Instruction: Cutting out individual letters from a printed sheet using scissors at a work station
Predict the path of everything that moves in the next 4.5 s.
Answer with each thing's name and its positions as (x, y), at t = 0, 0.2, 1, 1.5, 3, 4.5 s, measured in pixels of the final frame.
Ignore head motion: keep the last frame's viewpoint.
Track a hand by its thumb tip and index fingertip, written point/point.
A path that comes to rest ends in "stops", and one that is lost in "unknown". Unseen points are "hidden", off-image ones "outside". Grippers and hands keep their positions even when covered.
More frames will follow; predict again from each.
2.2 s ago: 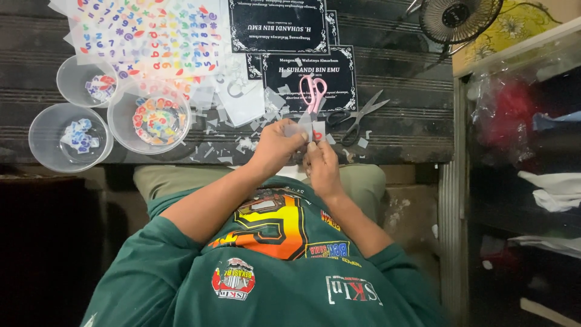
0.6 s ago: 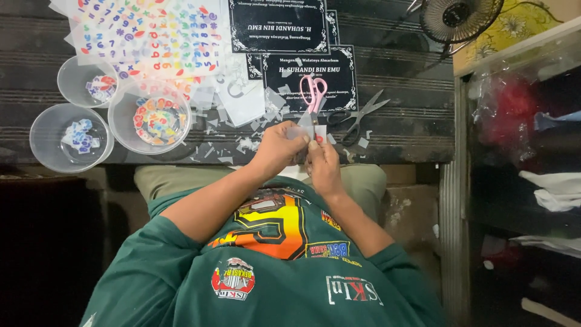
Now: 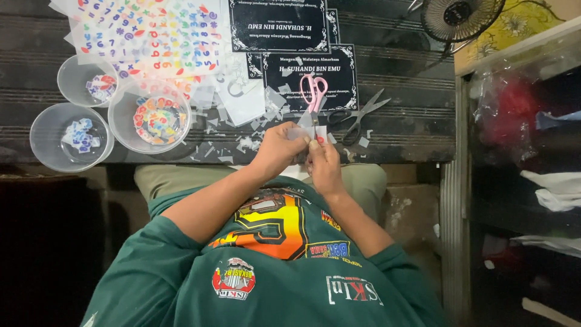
small blue-handled cutting tool: (313, 138) (314, 137) (311, 136) (310, 133) (313, 150) (314, 168)
translucent sheet strip: (300, 133) (300, 133) (298, 135) (296, 133) (271, 131) (235, 72)
left hand: (310, 141)/(306, 141) (310, 141)/(307, 141) (306, 141)/(303, 142) (301, 138)/(300, 140) (273, 140)/(266, 132) (244, 92)/(241, 88)
right hand: (313, 138)/(310, 158) (315, 133)/(311, 150) (312, 138)/(307, 149) (308, 134)/(303, 146) (313, 142)/(305, 145) (315, 152)/(308, 153)

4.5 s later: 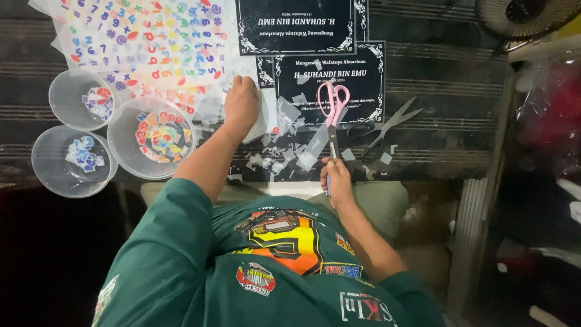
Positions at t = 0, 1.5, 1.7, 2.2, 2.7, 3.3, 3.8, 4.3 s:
small blue-handled cutting tool: (328, 180) (326, 180) (325, 193) (322, 205) (317, 206) (320, 210) (318, 202) (318, 199)
red letter b cutout: hidden (299, 155) (302, 163) (312, 172) (309, 179) (314, 178) stops
left hand: (253, 95)/(250, 91) (295, 155)/(296, 149) (301, 163)/(300, 158) (307, 170)/(308, 165) (307, 174)/(305, 168) (308, 177)/(306, 172) (309, 175)/(306, 171) (313, 178)/(309, 175)
right hand: (330, 163)/(323, 162) (329, 164)/(317, 161) (325, 176)/(312, 167) (325, 194)/(311, 186) (322, 194)/(306, 190) (325, 194)/(312, 208) stops

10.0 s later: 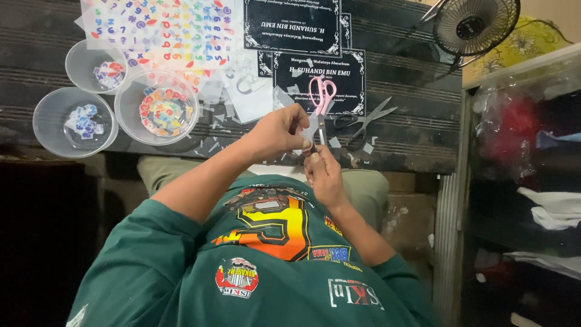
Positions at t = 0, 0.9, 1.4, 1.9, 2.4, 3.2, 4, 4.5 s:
red letter b cutout: (309, 144) (310, 143) (311, 139) (316, 134) (315, 139) stops
left hand: (304, 144)/(306, 129) (304, 143)/(302, 131) (311, 137)/(306, 131) (317, 141)/(315, 131) (312, 137)/(313, 137) (310, 138)/(311, 138) (310, 142)/(309, 142) (310, 141)/(313, 137)

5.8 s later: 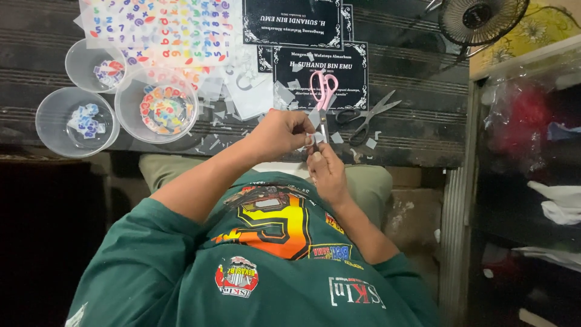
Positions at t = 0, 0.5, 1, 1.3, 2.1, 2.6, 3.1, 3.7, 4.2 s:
small blue-handled cutting tool: (314, 148) (312, 149) (311, 150) (311, 150) (312, 151) (321, 147) stops
red letter b cutout: (311, 139) (311, 140) (309, 141) (309, 141) (309, 143) (319, 136) (321, 140) (326, 143) (324, 143)
left hand: (307, 139)/(312, 132) (305, 139)/(309, 134) (305, 142)/(308, 138) (306, 142)/(310, 138) (306, 147)/(313, 141) (321, 144)/(320, 129) stops

